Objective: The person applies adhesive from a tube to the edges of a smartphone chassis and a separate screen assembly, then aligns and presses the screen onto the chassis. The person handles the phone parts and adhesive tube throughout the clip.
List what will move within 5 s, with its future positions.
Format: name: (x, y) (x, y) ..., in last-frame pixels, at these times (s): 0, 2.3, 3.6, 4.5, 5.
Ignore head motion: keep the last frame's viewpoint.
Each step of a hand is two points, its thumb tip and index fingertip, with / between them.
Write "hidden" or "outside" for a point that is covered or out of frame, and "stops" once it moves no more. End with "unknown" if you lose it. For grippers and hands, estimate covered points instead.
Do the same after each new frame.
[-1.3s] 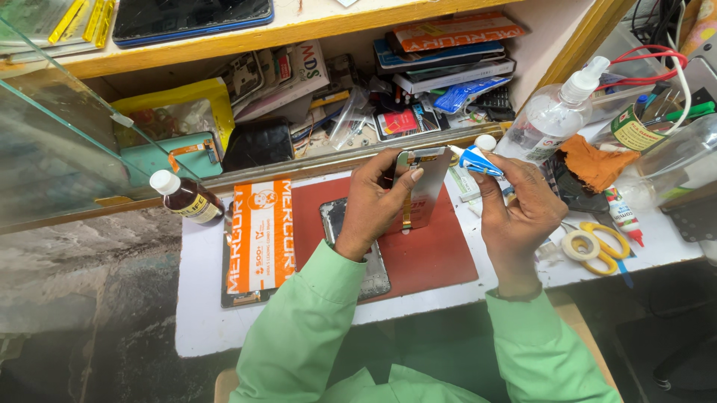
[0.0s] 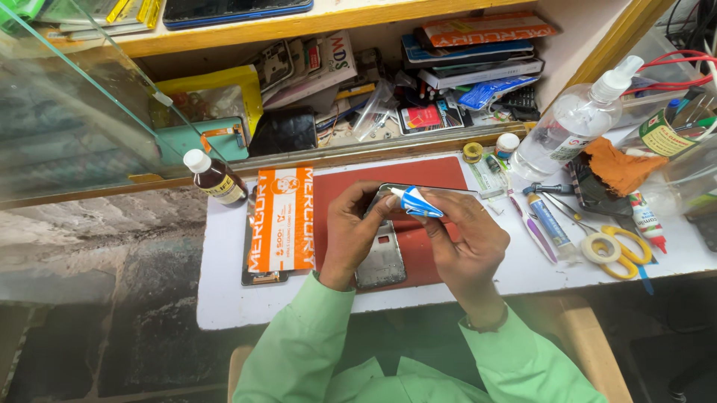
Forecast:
blue and white adhesive tube: (419, 203) (431, 197) (460, 197) (480, 197) (489, 196)
phone screen assembly with orange flex cable: (431, 205) (413, 203) stops
right hand: (420, 213)/(427, 193) (434, 206)/(440, 188) (460, 203)/(467, 187) (478, 202)/(489, 190) (486, 201)/(497, 188)

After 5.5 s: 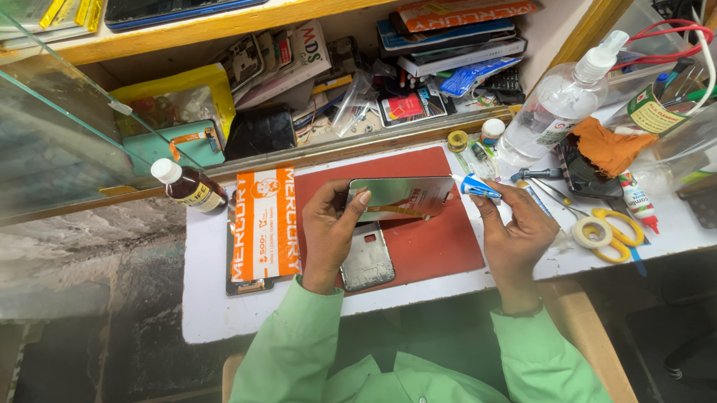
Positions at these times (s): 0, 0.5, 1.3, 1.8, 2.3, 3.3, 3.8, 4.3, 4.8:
blue and white adhesive tube: (478, 187) (472, 189) (479, 188) (497, 197) (455, 183) (476, 153) (438, 155) (443, 154) (453, 152)
phone screen assembly with orange flex cable: (401, 198) (400, 199) (400, 198) (394, 188) (435, 191) (430, 184) (432, 190) stops
left hand: (366, 196)/(362, 187) (367, 197)/(362, 187) (367, 196)/(362, 186) (359, 192)/(350, 180) (408, 214)/(387, 178) (415, 153)/(414, 148) (426, 162)/(423, 155) stops
right hand: (475, 195)/(487, 178) (469, 196)/(479, 179) (476, 196)/(486, 180) (488, 202)/(497, 186) (468, 188)/(458, 174) (471, 166)/(484, 143) (439, 166)/(445, 140) (442, 165)/(450, 140) (451, 161)/(459, 139)

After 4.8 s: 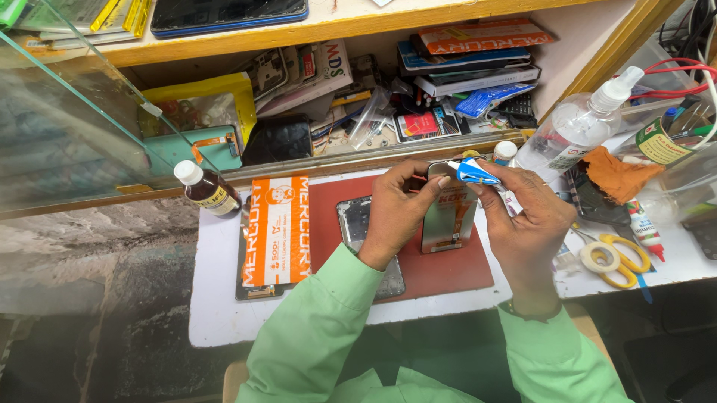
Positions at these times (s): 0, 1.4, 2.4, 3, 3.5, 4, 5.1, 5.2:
blue and white adhesive tube: (476, 174) (481, 174) (535, 245) (530, 247) (408, 301) (240, 283) (416, 203) (414, 205)
phone screen assembly with orange flex cable: (447, 209) (448, 208) (441, 222) (444, 234) stops
small white tube cap: hidden hidden (498, 224) (498, 224) (498, 224) (498, 224) (490, 172) (476, 152)
left hand: (446, 181)/(442, 174) (447, 182)/(442, 174) (427, 194)/(404, 162) (397, 258)/(394, 253) (397, 311)/(403, 292) (215, 292)/(236, 265) (416, 187)/(429, 170) (416, 189)/(429, 169)
right hand: (473, 182)/(484, 161) (477, 183)/(488, 160) (557, 252)/(548, 233) (537, 270)/(539, 242) (413, 332)/(412, 291) (511, 249)/(511, 230) (499, 179)/(499, 163) (482, 161)/(483, 143)

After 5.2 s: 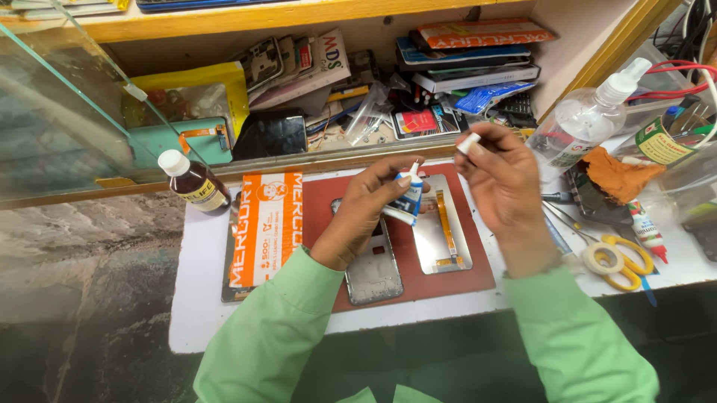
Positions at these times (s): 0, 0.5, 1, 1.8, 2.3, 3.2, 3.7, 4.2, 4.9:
blue and white adhesive tube: (406, 197) (407, 195) (407, 197) (407, 203) (402, 203) (397, 199) (440, 211) (498, 220) (492, 213)
small white tube cap: (468, 142) (432, 152) (431, 153) (428, 160) (418, 178) (421, 178) (459, 177) hidden hidden
left hand: (408, 180)/(421, 160) (408, 181)/(420, 164) (411, 182)/(421, 165) (412, 189)/(422, 169) (410, 190)/(405, 169) (413, 196)/(407, 155) (428, 203)/(420, 153) (392, 186)/(388, 161) (396, 214)/(405, 180)
right hand: (475, 153)/(476, 134) (438, 156)/(435, 142) (438, 156)/(434, 143) (434, 163)/(432, 145) (427, 170)/(424, 170) (423, 170)/(430, 185) (460, 183)/(458, 177) (495, 195)/(502, 186) (458, 225)/(478, 199)

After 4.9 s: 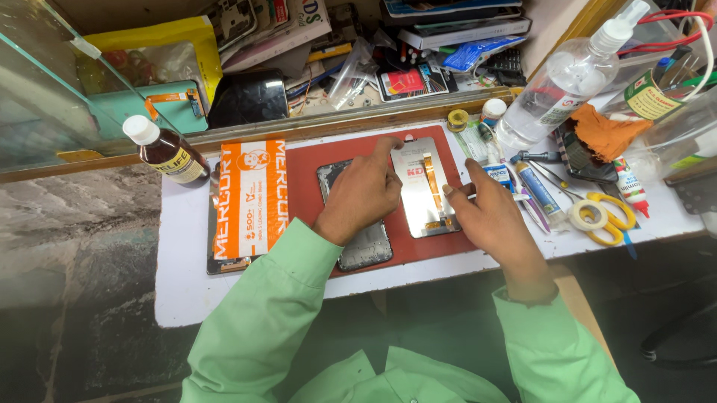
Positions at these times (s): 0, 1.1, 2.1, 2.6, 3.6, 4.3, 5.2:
phone screen assembly with orange flex cable: (426, 187) (426, 188) (542, 236) (541, 197) (479, 132) (380, 133) (367, 147)
grey smartphone chassis: (355, 218) (355, 218) (355, 218) (355, 218) (373, 166) (385, 180) (384, 176)
left hand: (389, 181)/(398, 146) (394, 188)/(366, 148) (426, 243)/(413, 220) (404, 261)/(332, 229) (312, 141)/(325, 109) (336, 148)/(348, 119) (341, 150)/(351, 121)
right hand: (452, 191)/(471, 165) (444, 182)/(437, 187) (476, 253)/(531, 182) (489, 237)/(546, 169) (472, 191)/(487, 118) (392, 178)/(393, 121) (375, 187)/(378, 132)

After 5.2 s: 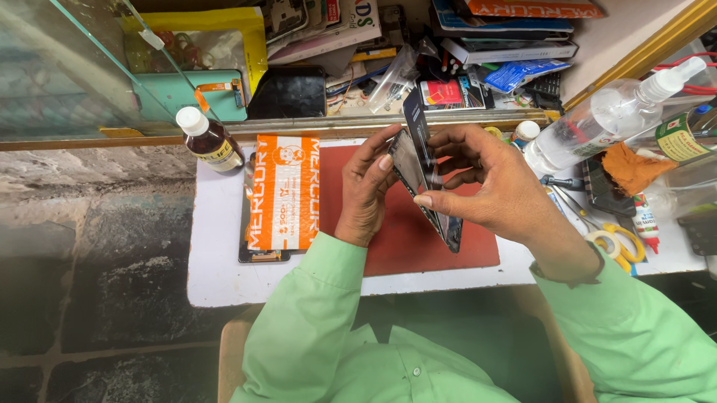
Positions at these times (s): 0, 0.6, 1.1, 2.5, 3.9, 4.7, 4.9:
phone screen assembly with orange flex cable: (430, 166) (436, 176) (434, 181) (442, 181) (461, 186) (446, 195) (478, 187)
grey smartphone chassis: (419, 185) (421, 183) (421, 185) (426, 187) (435, 178) (423, 184) (420, 184)
left hand: (388, 157)/(397, 127) (394, 159)/(399, 127) (400, 164)/(400, 128) (418, 177)/(412, 171) (412, 198)/(428, 162) (420, 180)/(414, 166) (412, 182)/(403, 145)
right hand: (425, 203)/(430, 146) (435, 217)/(440, 161) (434, 224)/(439, 171) (441, 221)/(447, 165) (476, 220)/(463, 163) (457, 243)/(455, 177) (476, 230)/(484, 160)

